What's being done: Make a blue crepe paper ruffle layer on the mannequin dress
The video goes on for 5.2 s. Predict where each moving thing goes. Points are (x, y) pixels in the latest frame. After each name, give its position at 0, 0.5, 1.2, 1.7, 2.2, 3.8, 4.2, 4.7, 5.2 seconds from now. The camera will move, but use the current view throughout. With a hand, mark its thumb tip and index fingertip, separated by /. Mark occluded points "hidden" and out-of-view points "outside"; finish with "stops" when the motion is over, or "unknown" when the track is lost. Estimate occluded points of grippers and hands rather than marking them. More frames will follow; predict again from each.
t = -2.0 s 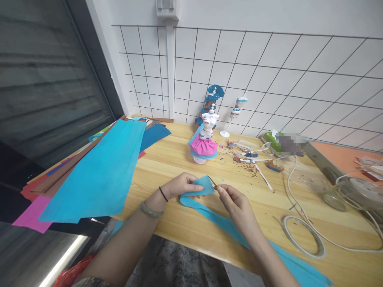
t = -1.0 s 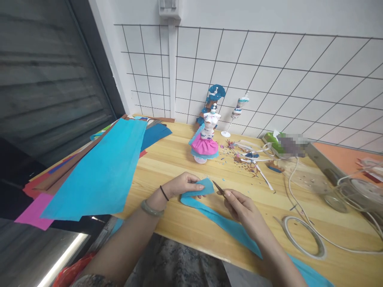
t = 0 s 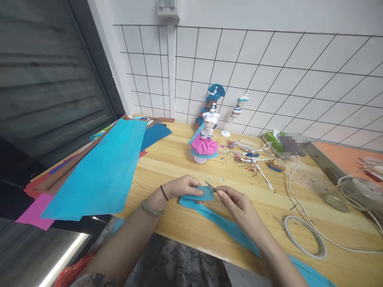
long blue crepe paper strip: (232, 229) (232, 229) (232, 229) (236, 232) (233, 231) (224, 214) (220, 207) (254, 190) (246, 184)
yellow and black thread snips: (212, 187) (212, 189) (212, 188) (235, 180) (261, 199) stops
left hand: (207, 196)/(204, 200) (206, 195)/(204, 200) (206, 195)/(203, 200) (205, 195)/(204, 199) (207, 197)/(203, 201) (173, 155)/(173, 153) (169, 152)/(169, 151) (183, 161)/(181, 160) (184, 159)/(182, 161)
right hand: (216, 191)/(211, 196) (217, 193)/(212, 194) (217, 193)/(211, 197) (237, 184)/(233, 186) (211, 189)/(208, 191) unknown

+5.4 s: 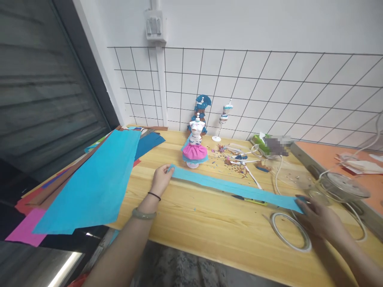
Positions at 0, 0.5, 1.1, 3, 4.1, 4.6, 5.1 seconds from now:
small mannequin with pink and blue skirt: (196, 145) (196, 145) (196, 145) (171, 168) (166, 169) (169, 171) (172, 174)
left hand: (176, 168)/(174, 167) (171, 175)/(173, 167) (171, 165)/(171, 163) (172, 151)/(177, 151) (163, 150)/(170, 152) unknown
right hand: (297, 201)/(294, 202) (298, 198)/(293, 193) (190, 207)/(185, 210) (190, 197)/(182, 200) (188, 206)/(185, 202) (203, 194)/(204, 201) (271, 230)/(276, 236)

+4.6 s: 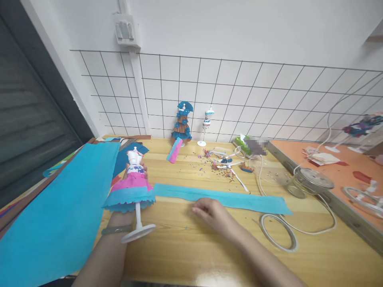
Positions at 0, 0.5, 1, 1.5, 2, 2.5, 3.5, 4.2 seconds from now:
small mannequin with pink and blue skirt: (155, 187) (158, 190) (176, 213) (177, 205) (156, 187) (160, 190) (164, 192) (164, 192)
white tape roll: (278, 232) (277, 228) (241, 211) (216, 194) (227, 208) (220, 211) (221, 211) (220, 217)
right hand: (193, 208)/(195, 215) (262, 233)/(267, 237) (236, 232)/(235, 230) (216, 212)/(216, 210) (228, 227)/(228, 222) (220, 228)/(218, 226) (219, 226)/(218, 223) (219, 235)/(216, 234)

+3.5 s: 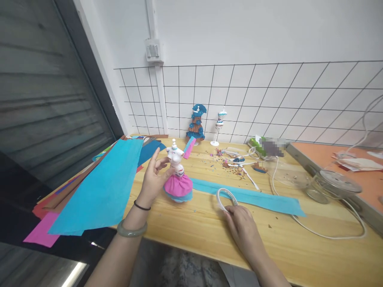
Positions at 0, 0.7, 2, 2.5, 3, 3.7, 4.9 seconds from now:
small mannequin with pink and blue skirt: (178, 177) (178, 177) (178, 177) (178, 177) (178, 177) (178, 177) (204, 208)
white tape roll: (227, 201) (225, 204) (220, 206) (220, 206) (222, 210) (223, 209) (225, 205)
left hand: (174, 169)/(159, 149) (201, 228)/(199, 218) (208, 221)/(212, 225) (208, 222)/(211, 225) (209, 224)/(212, 225) (190, 217)/(190, 210) (209, 207)/(214, 191)
right hand: (225, 214)/(225, 212) (224, 220)/(221, 219) (220, 220)/(217, 220) (220, 221)/(216, 220) (222, 224)/(215, 220) (228, 219)/(223, 220) (222, 200)/(226, 202)

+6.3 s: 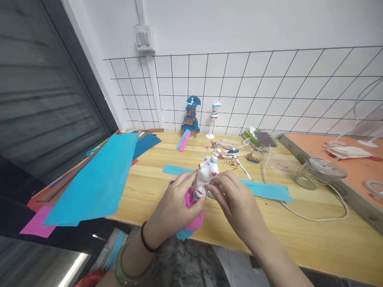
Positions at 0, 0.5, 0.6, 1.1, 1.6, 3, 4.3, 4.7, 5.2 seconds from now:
small mannequin with pink and blue skirt: (197, 199) (198, 198) (199, 199) (198, 198) (194, 205) (190, 220) (192, 204) (193, 204) (196, 203)
white tape roll: (211, 195) (213, 199) (213, 199) (215, 202) (214, 199) (226, 221) (224, 210) (225, 213) (228, 214)
left hand: (201, 196)/(206, 174) (201, 197)/(208, 179) (201, 198)/(208, 179) (212, 195)/(209, 182) (202, 184)/(207, 182) (196, 188)/(203, 203) (208, 183)/(201, 183) (207, 183)/(202, 183) (207, 182)/(206, 191)
right hand: (211, 186)/(211, 190) (210, 184)/(214, 191) (210, 185)/(214, 191) (210, 186)/(214, 193) (211, 189)/(209, 191) (206, 199)/(204, 209) (211, 187)/(206, 193) (210, 188)/(209, 199) (210, 189)/(208, 199)

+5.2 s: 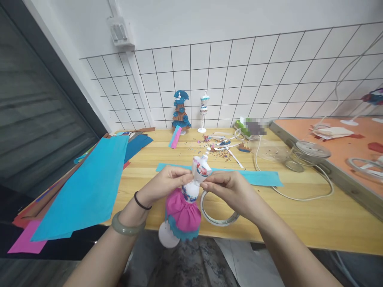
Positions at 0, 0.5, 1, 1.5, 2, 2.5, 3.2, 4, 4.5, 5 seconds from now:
small mannequin with pink and blue skirt: (188, 199) (186, 193) (184, 194) (179, 196) (182, 198) (186, 200) (187, 204) (187, 208) (188, 215) (191, 210)
white tape roll: (219, 206) (214, 199) (215, 200) (215, 201) (214, 199) (215, 201) (221, 222) (216, 216) (215, 228) (225, 230)
left hand: (196, 178)/(197, 186) (204, 186)/(203, 179) (199, 184)/(199, 174) (192, 183)/(192, 174) (191, 186)/(197, 175) (189, 182)/(198, 178) (193, 192)/(201, 181) (192, 197)/(204, 185) (192, 204)/(203, 197) (197, 201)/(204, 186)
right hand: (201, 184)/(200, 194) (202, 181)/(198, 190) (201, 182)/(195, 185) (201, 180)/(200, 190) (200, 181)/(198, 188) (201, 184)/(196, 192) (203, 186)/(207, 200) (208, 184)/(207, 196) (206, 194)/(204, 199) (211, 190)/(203, 188)

